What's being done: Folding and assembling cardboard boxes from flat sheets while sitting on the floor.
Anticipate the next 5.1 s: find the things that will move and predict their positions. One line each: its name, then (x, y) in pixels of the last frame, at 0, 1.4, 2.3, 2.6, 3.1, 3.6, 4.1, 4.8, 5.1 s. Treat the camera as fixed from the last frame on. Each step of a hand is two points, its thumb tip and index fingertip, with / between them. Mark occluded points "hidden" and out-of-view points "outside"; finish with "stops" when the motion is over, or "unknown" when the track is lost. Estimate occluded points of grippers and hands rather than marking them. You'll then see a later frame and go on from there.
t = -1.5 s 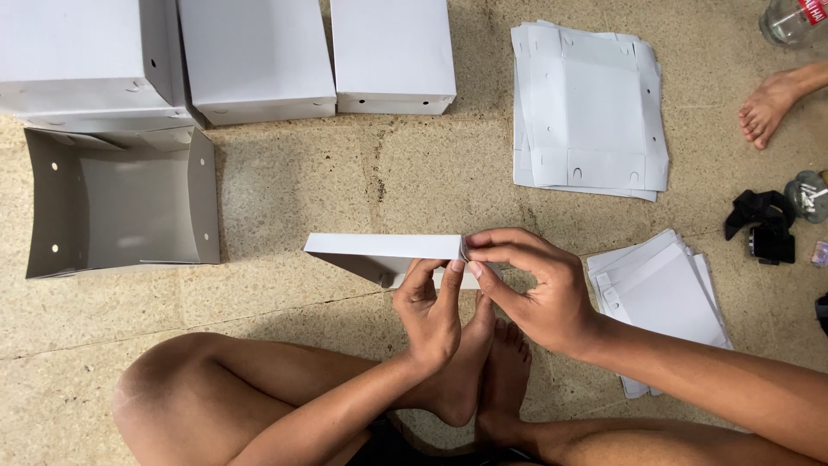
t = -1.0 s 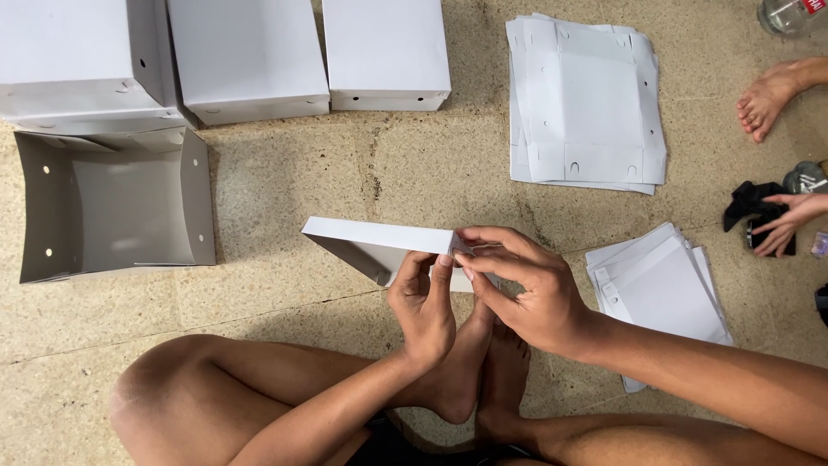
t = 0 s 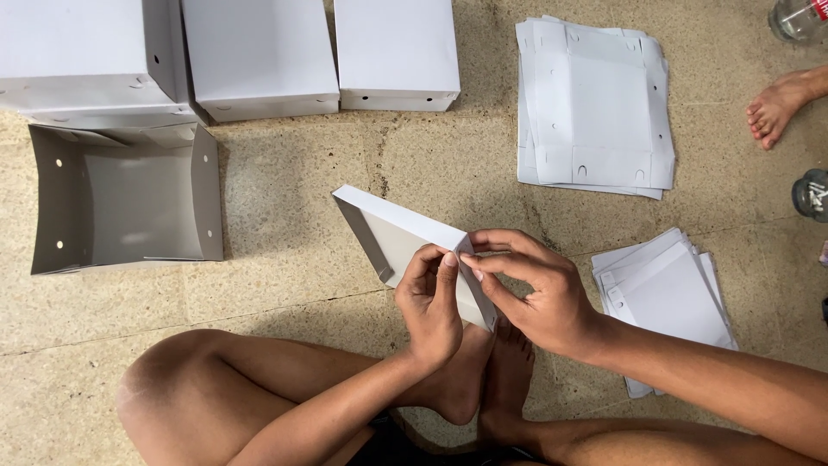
shallow white cardboard box lid: (414, 252) (421, 203) (461, 264) (453, 247) (446, 255) (416, 270) (405, 265) (398, 266) (396, 266)
left hand: (456, 253)/(463, 252) (455, 255)/(456, 262) (404, 381)/(353, 341) (417, 333)/(377, 297) (417, 326)/(395, 295) (479, 325)/(478, 311) (469, 318)/(470, 308) stops
right hand: (482, 269)/(466, 264) (480, 267)/(468, 237) (520, 270)/(516, 210) (526, 286)/(528, 248) (500, 297)/(499, 264) (485, 317)/(471, 294) (477, 309)/(470, 308) stops

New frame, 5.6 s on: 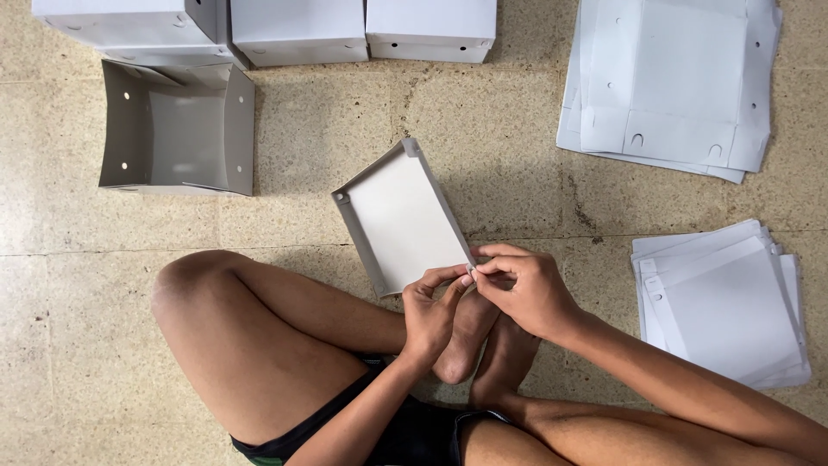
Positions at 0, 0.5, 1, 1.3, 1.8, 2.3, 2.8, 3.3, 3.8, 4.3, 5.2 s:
shallow white cardboard box lid: (402, 220) (399, 223) (404, 220) (425, 220) (451, 251) (443, 253) (460, 214) (404, 146) (349, 142) (363, 159) (337, 119)
left hand: (472, 280)/(470, 270) (466, 272)/(468, 266) (458, 277)/(467, 280) (470, 295)/(466, 296) (392, 334)/(387, 301) (394, 335)/(388, 298) (385, 274)/(390, 243) (417, 228)/(438, 203) (388, 211)/(394, 202) (406, 224)/(403, 220) (362, 201)/(365, 200)
right hand: (476, 279)/(476, 270) (476, 285)/(466, 283) (481, 281)/(474, 282) (486, 284)/(481, 234) (499, 271)/(503, 212) (492, 280)/(488, 238) (535, 230)/(536, 182) (484, 207)/(470, 171) (396, 203)/(385, 161) (419, 238)/(400, 180) (509, 244)/(514, 213)

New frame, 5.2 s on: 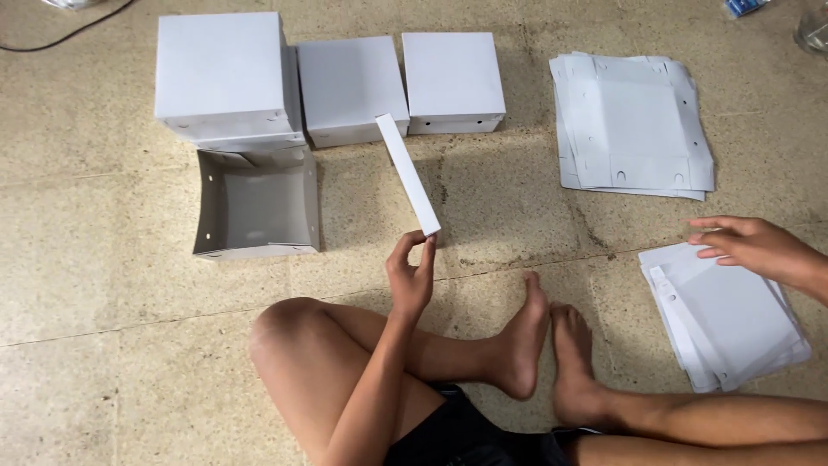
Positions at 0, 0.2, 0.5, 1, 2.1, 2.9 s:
shallow white cardboard box lid: (409, 176) (397, 179) (413, 184) (458, 178) (441, 210) (435, 198)
left hand: (431, 239)/(434, 237) (428, 239)/(432, 239) (432, 243)/(440, 242) (508, 223)/(505, 226) (504, 234)/(494, 227) (497, 232)/(489, 225)
right hand: (557, 256)/(549, 236) (569, 233)/(557, 213) (560, 210)/(536, 176) (535, 239)/(512, 201) (506, 231)/(481, 197) (504, 218)/(501, 205)

